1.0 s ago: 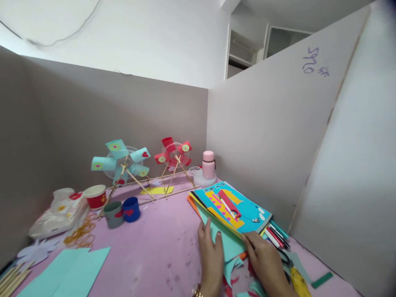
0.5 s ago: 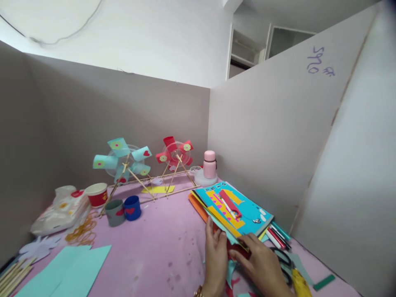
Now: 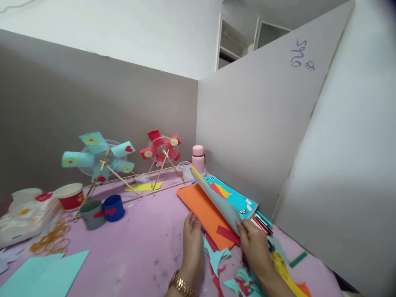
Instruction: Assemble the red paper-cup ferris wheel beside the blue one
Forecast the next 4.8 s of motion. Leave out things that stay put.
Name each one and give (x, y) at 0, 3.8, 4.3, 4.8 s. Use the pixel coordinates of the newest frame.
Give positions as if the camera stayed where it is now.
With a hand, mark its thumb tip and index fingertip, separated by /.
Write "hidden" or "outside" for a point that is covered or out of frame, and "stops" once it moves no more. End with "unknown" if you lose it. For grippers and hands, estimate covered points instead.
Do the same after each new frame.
left hand: (200, 219)/(195, 210) (214, 225)/(210, 215) (206, 225)/(205, 229) (202, 231)/(200, 218)
right hand: (238, 221)/(240, 236) (228, 226)/(225, 231) (221, 244)/(216, 240) (228, 244)/(221, 235)

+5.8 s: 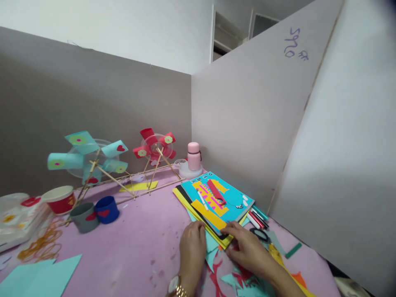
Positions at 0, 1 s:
left hand: (201, 227)/(206, 227) (202, 224)/(197, 210)
right hand: (233, 248)/(219, 234) (225, 240)/(216, 233)

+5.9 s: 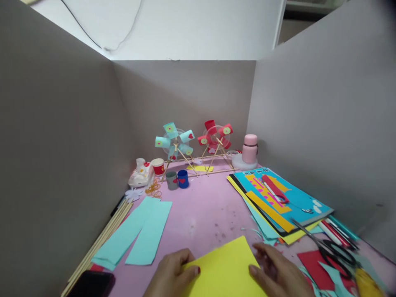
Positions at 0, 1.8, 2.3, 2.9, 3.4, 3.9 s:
large yellow paper sheet: (224, 271) (221, 281) (222, 277) (222, 284) (237, 293) (224, 287)
light blue paper strip: (150, 232) (150, 232) (150, 232) (163, 217) (215, 255) hidden
left hand: (194, 267)/(192, 276) (187, 256)/(186, 255) (180, 250)/(182, 248) (155, 243)/(158, 234) (194, 282)/(206, 277) unknown

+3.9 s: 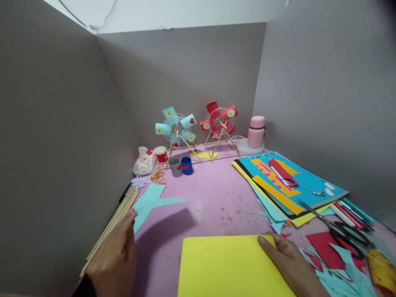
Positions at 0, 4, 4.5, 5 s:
large yellow paper sheet: (230, 266) (255, 272) (257, 276) (256, 277)
right hand: (258, 237)/(252, 246) (258, 248)/(249, 235) (256, 250)/(264, 258) (256, 246)/(267, 260)

